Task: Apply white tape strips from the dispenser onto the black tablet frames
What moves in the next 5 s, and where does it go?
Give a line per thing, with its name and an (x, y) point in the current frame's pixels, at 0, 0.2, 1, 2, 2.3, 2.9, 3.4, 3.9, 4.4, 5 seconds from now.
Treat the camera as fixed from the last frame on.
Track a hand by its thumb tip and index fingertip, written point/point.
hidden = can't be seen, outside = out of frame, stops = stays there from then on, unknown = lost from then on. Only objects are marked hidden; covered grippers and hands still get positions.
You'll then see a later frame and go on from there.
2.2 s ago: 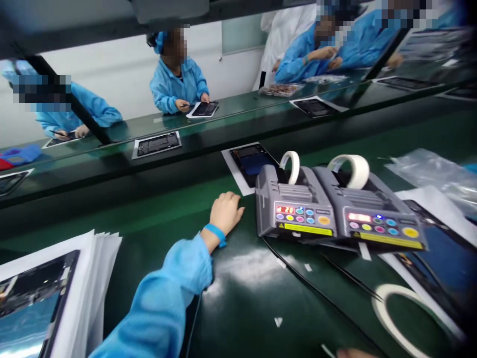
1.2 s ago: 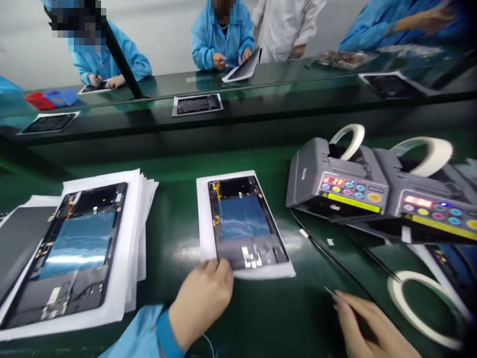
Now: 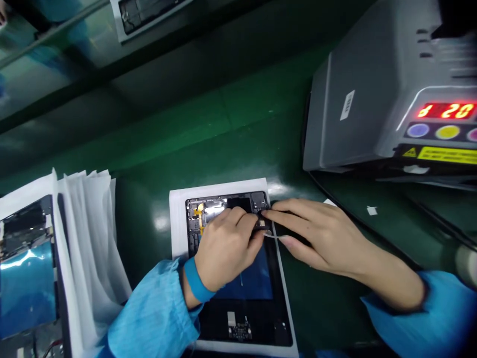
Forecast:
black tablet frame on white sheet: (238, 271) (232, 266) (233, 265) (225, 275) (225, 274) (224, 264) (207, 279) (209, 268) (214, 264) (213, 268)
black tweezers: (287, 240) (282, 239) (280, 240) (280, 248) (284, 229) (277, 224) (277, 232) (270, 245) (272, 251) (272, 249)
left hand: (260, 227)/(257, 225) (260, 224)/(256, 228) (254, 221)/(255, 226) (253, 222)/(253, 225) (252, 222)/(253, 225) (252, 221)/(253, 225) (208, 250)/(204, 234) (200, 241)/(201, 225) stops
right hand: (279, 233)/(264, 215) (277, 234)/(263, 215) (269, 238)/(261, 217) (270, 243)/(263, 222) (272, 222)/(267, 213) (271, 219)/(267, 215) (272, 223)/(264, 220) (267, 241)/(253, 222) (260, 243)/(256, 224) (261, 242)/(257, 226)

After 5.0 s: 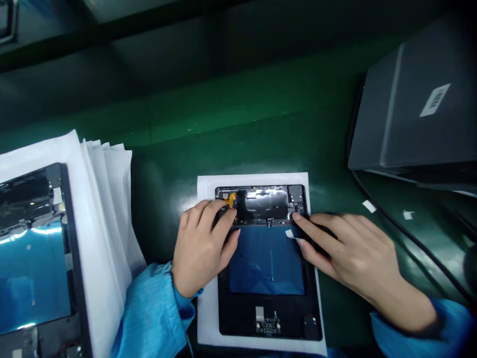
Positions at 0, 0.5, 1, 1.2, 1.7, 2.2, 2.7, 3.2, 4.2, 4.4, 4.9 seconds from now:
black tablet frame on white sheet: (267, 261) (265, 265) (257, 276) (252, 268) (254, 268) (252, 266) (253, 272) (265, 275) (270, 272) (265, 268) (267, 262)
black tweezers: (313, 244) (313, 243) (254, 207) (246, 204) (243, 204) (234, 208) (232, 215) (280, 247) (264, 236) (284, 227) outside
white tape strip: (289, 234) (287, 234) (237, 195) (232, 194) (229, 196) (229, 195) stops
left hand: (233, 228)/(235, 211) (233, 231)/(236, 214) (232, 233)/(231, 207) (235, 234)/(232, 206) (234, 234)/(230, 210) (228, 233)/(225, 212) (227, 232)/(224, 213) (231, 233)/(229, 209) (223, 224)/(228, 208) (222, 221)/(226, 207) (225, 218)/(226, 206)
right hand: (298, 236)/(295, 219) (296, 236)/(291, 220) (246, 202)/(244, 192) (235, 196)/(235, 190) (232, 197)/(232, 190) (227, 201)/(225, 198) (229, 204)/(224, 203) (276, 261)/(264, 252) (260, 239)/(254, 229) (285, 234)/(280, 226) outside

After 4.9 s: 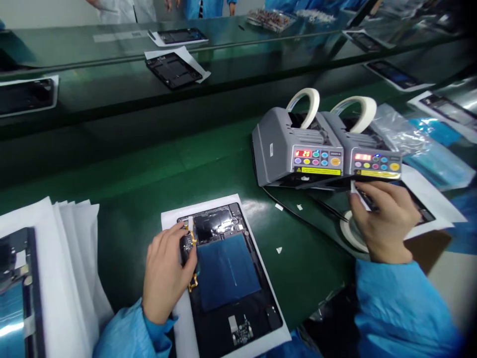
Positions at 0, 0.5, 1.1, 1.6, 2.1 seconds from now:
black tweezers: (367, 201) (347, 200) (323, 199) (320, 194) (269, 221)
left hand: (190, 245)/(190, 234) (193, 244)/(191, 232) (192, 244)/(191, 232) (193, 243)/(193, 232) (238, 239)/(234, 235)
right hand: (349, 192)/(353, 182) (333, 203)/(343, 192) (306, 194)/(309, 183) (307, 189)/(306, 181) (260, 217)/(255, 215)

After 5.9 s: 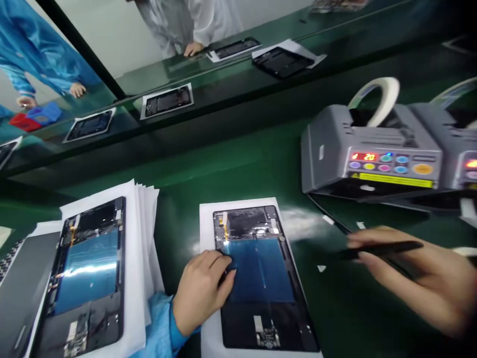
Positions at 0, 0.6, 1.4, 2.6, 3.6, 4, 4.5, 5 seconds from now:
black tweezers: (376, 250) (256, 209) (256, 209) (236, 232) (236, 234) (235, 235) (231, 236) (230, 235)
left hand: (231, 268)/(232, 262) (229, 244)/(228, 226) (233, 237)/(225, 219) (225, 217)/(224, 223) (226, 214)/(225, 221) (225, 217)/(224, 224) (226, 217)/(224, 223) (225, 219)/(226, 220)
right hand: (342, 245)/(330, 243) (240, 209)/(239, 208) (241, 210)/(238, 210) (240, 228)/(233, 216) (239, 229)/(233, 214) (239, 230)/(234, 219) stops

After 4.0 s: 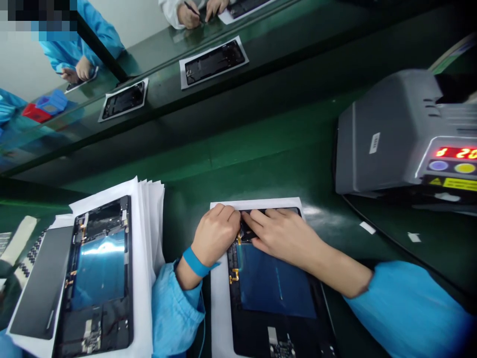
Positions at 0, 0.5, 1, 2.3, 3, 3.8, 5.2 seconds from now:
black tweezers: (248, 235) (244, 236) (243, 235) (323, 241) (357, 246) stops
white tape strip: hidden hidden hidden (248, 250) (250, 274) (240, 219) hidden
left hand: (238, 217)/(236, 224) (239, 219)/(236, 224) (238, 220)/(239, 221) (242, 251)/(244, 257) (242, 272)/(244, 280) (241, 245)/(239, 226) (240, 245)/(238, 227)
right hand: (254, 232)/(248, 219) (253, 231)/(248, 222) (252, 230)/(247, 222) (316, 252)/(313, 228) (260, 289)/(255, 288) (242, 225)/(240, 222) (241, 225)/(238, 219)

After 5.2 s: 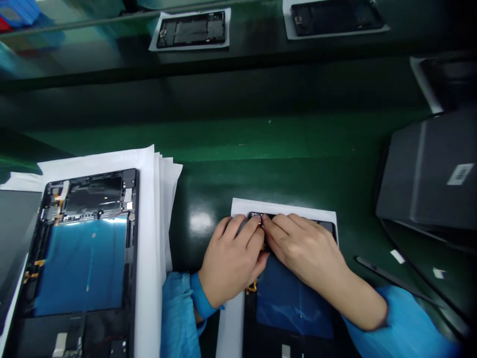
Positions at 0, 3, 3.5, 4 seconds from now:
black tablet frame on white sheet: (292, 293) hidden hidden outside
right hand: (271, 228)/(265, 219) outside unknown

